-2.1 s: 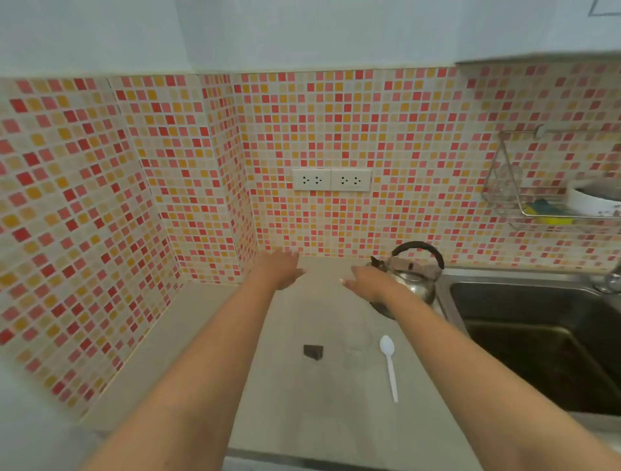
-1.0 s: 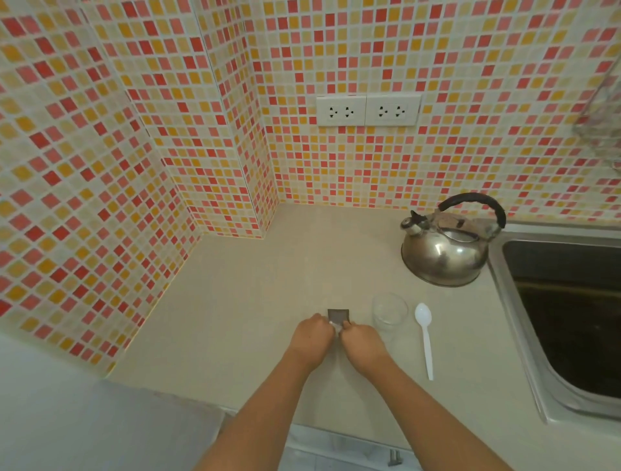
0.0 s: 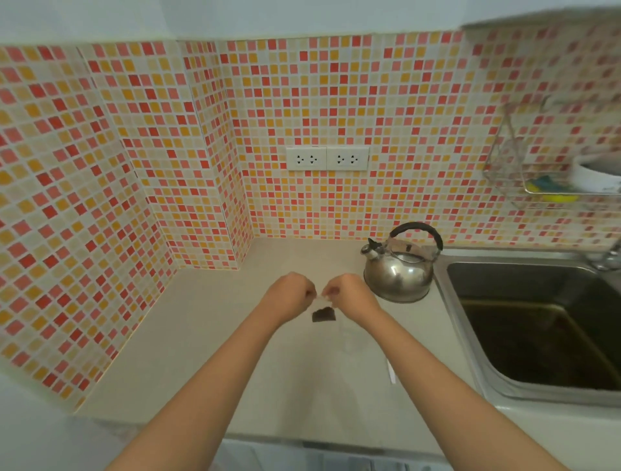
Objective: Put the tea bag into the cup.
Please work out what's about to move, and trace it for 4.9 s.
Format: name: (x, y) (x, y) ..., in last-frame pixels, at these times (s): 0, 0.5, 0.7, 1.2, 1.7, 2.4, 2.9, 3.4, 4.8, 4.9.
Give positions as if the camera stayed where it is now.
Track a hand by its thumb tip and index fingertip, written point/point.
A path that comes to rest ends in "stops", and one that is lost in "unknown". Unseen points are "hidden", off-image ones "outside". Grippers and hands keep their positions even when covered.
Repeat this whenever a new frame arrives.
small clear tea packet: (323, 310) (372, 317) (379, 317) (370, 317) (359, 322) (361, 313) (359, 308) (359, 295) (337, 294) (336, 295)
white plastic spoon: (391, 372) (391, 372) (391, 372) (391, 372) (391, 372) (391, 372) (391, 372) (391, 372) (388, 344) (386, 344)
left hand: (306, 292)/(312, 295) (356, 308)/(354, 312) (367, 309)/(365, 312) (366, 316)/(366, 316) (362, 313)/(364, 315) (350, 305)/(352, 307) (355, 301)/(356, 306) (364, 303)/(363, 278) (355, 299)/(349, 282) (354, 302)/(348, 283)
right hand: (335, 294)/(324, 294) (377, 298)/(380, 293) (376, 300)/(380, 311) (373, 307)/(374, 319) (372, 310)/(368, 321) (369, 299)/(366, 313) (360, 298)/(360, 309) (365, 287)/(365, 299) (385, 352)/(393, 349) (390, 353)/(392, 351)

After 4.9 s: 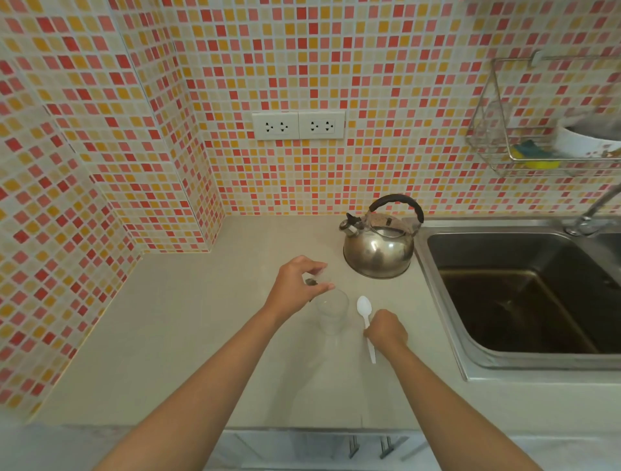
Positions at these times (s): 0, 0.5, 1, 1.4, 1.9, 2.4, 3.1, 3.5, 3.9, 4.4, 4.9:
small clear tea packet: (311, 280) (312, 282) (321, 290) (332, 298) (336, 302) (340, 306) (334, 299) (325, 294) (325, 293) (325, 283) (338, 279)
white plastic spoon: (367, 325) (368, 276) (356, 291) (362, 301) (367, 302) (362, 301) (361, 297) (377, 317) (375, 331) stops
left hand: (332, 285)/(325, 265) (330, 291)/(326, 267) (329, 299)/(329, 275) (323, 291)/(325, 291) (331, 300)/(336, 297) (325, 290)/(329, 294) (327, 300)/(334, 283) (325, 298)/(329, 275) (328, 300)/(331, 276) (337, 290)/(328, 267) (332, 275)/(334, 273)
right hand: (370, 332)/(373, 329) (381, 288)/(370, 280) (358, 297)/(358, 293) (363, 306)/(364, 302) (364, 304)/(364, 297) (364, 305)/(360, 297) (368, 300)/(366, 297) (379, 322)/(386, 325) (374, 333)/(380, 336) (362, 281)/(365, 305) (344, 273)/(343, 278)

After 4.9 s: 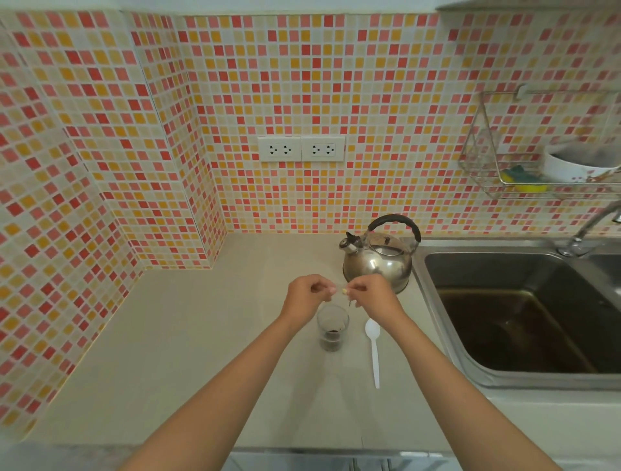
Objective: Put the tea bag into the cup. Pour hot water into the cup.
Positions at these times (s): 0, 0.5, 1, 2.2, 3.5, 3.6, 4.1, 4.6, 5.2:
small clear tea packet: (339, 295) (339, 296) (338, 300) (284, 342) (286, 346) stops
steel kettle with black handle: (378, 262) (378, 262) (378, 262) (378, 262) (378, 262) (378, 262) (379, 264) (396, 265) (410, 317)
left hand: (333, 291)/(334, 290) (334, 287)/(335, 289) (333, 296)/(337, 297) (267, 344)/(272, 339) (348, 237)/(345, 225) (347, 237)/(346, 225) (348, 238)/(348, 239) (349, 241)/(352, 239) (346, 290)/(350, 280)
right hand: (344, 289)/(343, 294) (348, 289)/(345, 291) (343, 295)/(339, 296) (304, 346)/(300, 335) (387, 231)/(401, 207) (385, 230)/(391, 209) (388, 229)/(384, 220) (390, 223)/(384, 212) (381, 268)/(374, 259)

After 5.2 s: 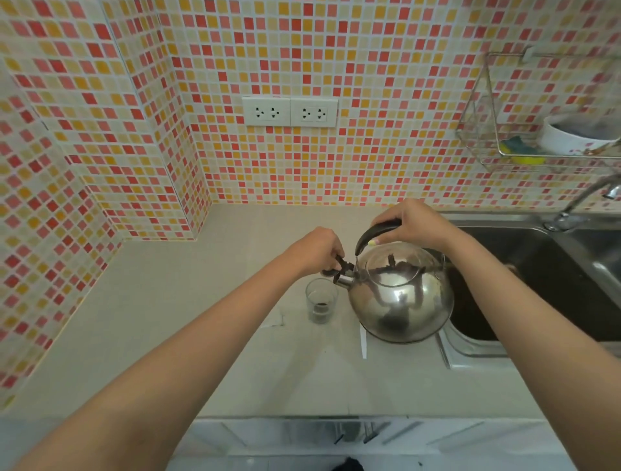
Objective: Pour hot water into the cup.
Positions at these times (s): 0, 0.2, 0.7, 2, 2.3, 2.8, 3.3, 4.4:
steel kettle with black handle: (400, 290) (401, 294) (400, 296) (402, 295) (405, 295) (402, 295) (399, 266) (370, 239)
left hand: (336, 264)/(340, 253) (334, 269)/(337, 262) (333, 271)/(336, 262) (332, 273)/(336, 264) (334, 271)/(338, 264) (334, 270)/(338, 262) (340, 240)/(343, 232) (334, 212)/(335, 208)
right hand: (373, 241)/(366, 232) (368, 247)/(364, 239) (362, 251)/(360, 242) (364, 250)/(362, 245) (365, 249)/(363, 245) (367, 248)/(363, 244) (389, 217)/(385, 210) (382, 204)/(376, 192)

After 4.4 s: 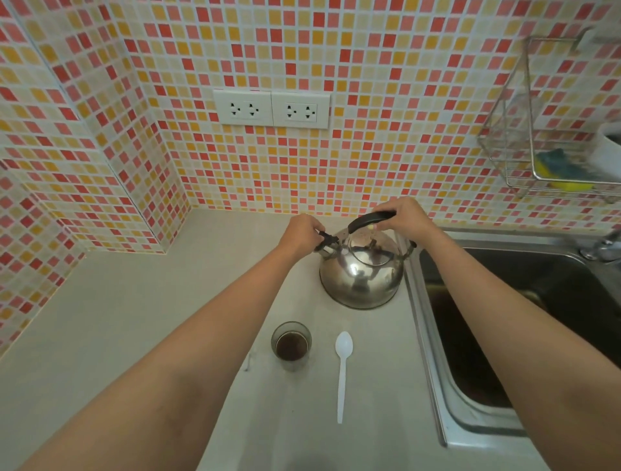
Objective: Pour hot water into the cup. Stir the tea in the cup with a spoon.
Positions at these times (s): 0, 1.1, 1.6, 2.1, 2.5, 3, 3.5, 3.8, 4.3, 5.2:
white plastic spoon: (343, 371) (343, 371) (343, 371) (352, 358) (366, 343) (320, 325) (307, 324) (315, 326) (304, 326) (317, 322)
left hand: (318, 236)/(321, 229) (320, 235)/(321, 228) (301, 311)/(297, 291) (289, 376)/(288, 323) (291, 374)/(288, 328) stops
right hand: (376, 230)/(371, 214) (381, 223)/(374, 211) (358, 272)/(358, 252) (332, 394)/(350, 392) (368, 368)/(365, 364) (304, 341)/(296, 346) (288, 337)/(283, 342) (298, 343)/(295, 349) (288, 341)/(289, 345) (301, 334)/(299, 336)

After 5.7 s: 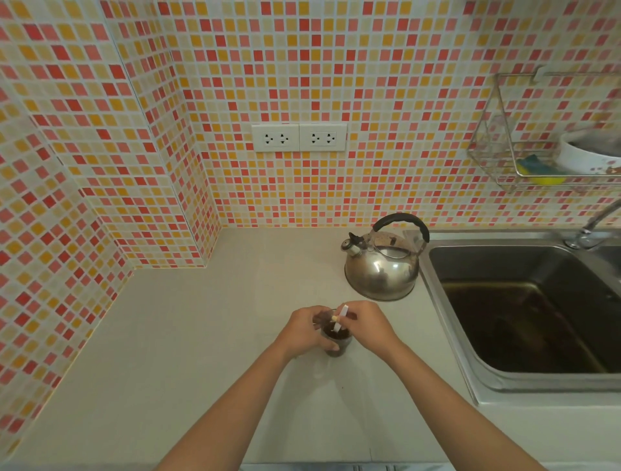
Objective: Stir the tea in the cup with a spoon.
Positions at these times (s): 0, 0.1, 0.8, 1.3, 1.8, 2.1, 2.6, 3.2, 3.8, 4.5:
white plastic spoon: (341, 319) (347, 315) (346, 315) (339, 319) (350, 316) (356, 309) (345, 323) (346, 321) (346, 315) (341, 322)
right hand: (338, 318)/(334, 321) (344, 314)/(341, 316) (346, 311)/(344, 318) (337, 317)/(334, 321) (349, 312)/(346, 318) (356, 305)/(351, 308) (345, 322)/(341, 326) (345, 321)/(341, 327) (345, 313)/(341, 317) (344, 322)/(336, 325)

